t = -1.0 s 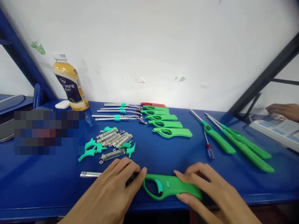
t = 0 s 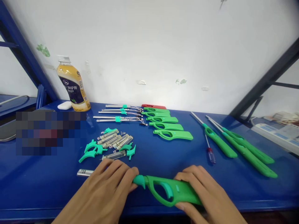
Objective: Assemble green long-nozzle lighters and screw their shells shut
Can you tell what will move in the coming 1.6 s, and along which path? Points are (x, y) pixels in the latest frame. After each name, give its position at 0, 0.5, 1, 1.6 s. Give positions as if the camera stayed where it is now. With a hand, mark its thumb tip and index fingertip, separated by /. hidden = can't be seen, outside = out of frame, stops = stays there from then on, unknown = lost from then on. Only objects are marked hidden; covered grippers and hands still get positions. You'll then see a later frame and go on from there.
green long-nozzle lighter: (150, 185) (149, 188) (149, 189) (139, 185)
left hand: (123, 180)/(139, 174) (126, 186)/(144, 177) (134, 184)/(146, 181) (116, 182)/(134, 185)
right hand: (176, 196)/(174, 180) (177, 204)/(162, 180) (177, 207)/(163, 180) (180, 177)/(175, 174)

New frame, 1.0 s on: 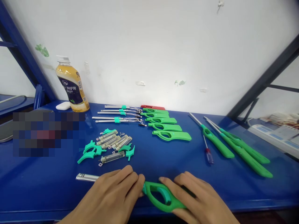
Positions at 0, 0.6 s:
green long-nozzle lighter: (149, 189) (138, 185)
left hand: (133, 184)/(146, 182) (115, 183)/(133, 186)
right hand: (175, 207)/(162, 181) (179, 178)/(174, 175)

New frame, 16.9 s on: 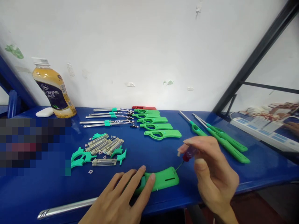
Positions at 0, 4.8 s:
screwdriver with purple and red handle: (185, 159) (165, 156)
right hand: (189, 155)/(189, 143) (162, 186)/(162, 170)

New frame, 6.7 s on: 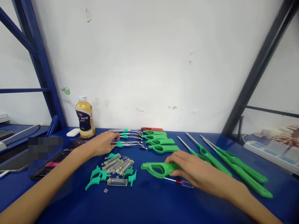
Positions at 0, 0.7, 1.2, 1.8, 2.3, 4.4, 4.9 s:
green lighter base shell half: (165, 170) (158, 186) (158, 187) (159, 214) stops
green lighter cover shell half: (166, 167) (175, 162) stops
metal nozzle tube with teal collar and wires: (120, 145) (118, 144) (117, 137) (115, 206) (115, 209) (114, 220) (112, 220)
left hand: (119, 146)/(119, 140) (117, 146)/(118, 139) (117, 140)/(115, 137) (103, 216)/(110, 201) (116, 211)/(129, 196) (110, 207)/(123, 199) (122, 180)/(128, 179)
right hand: (171, 173)/(166, 168) (176, 165)/(173, 156) (162, 194)/(154, 181) outside/(158, 200) outside/(158, 208) (167, 219)/(169, 218) (167, 217)/(170, 217)

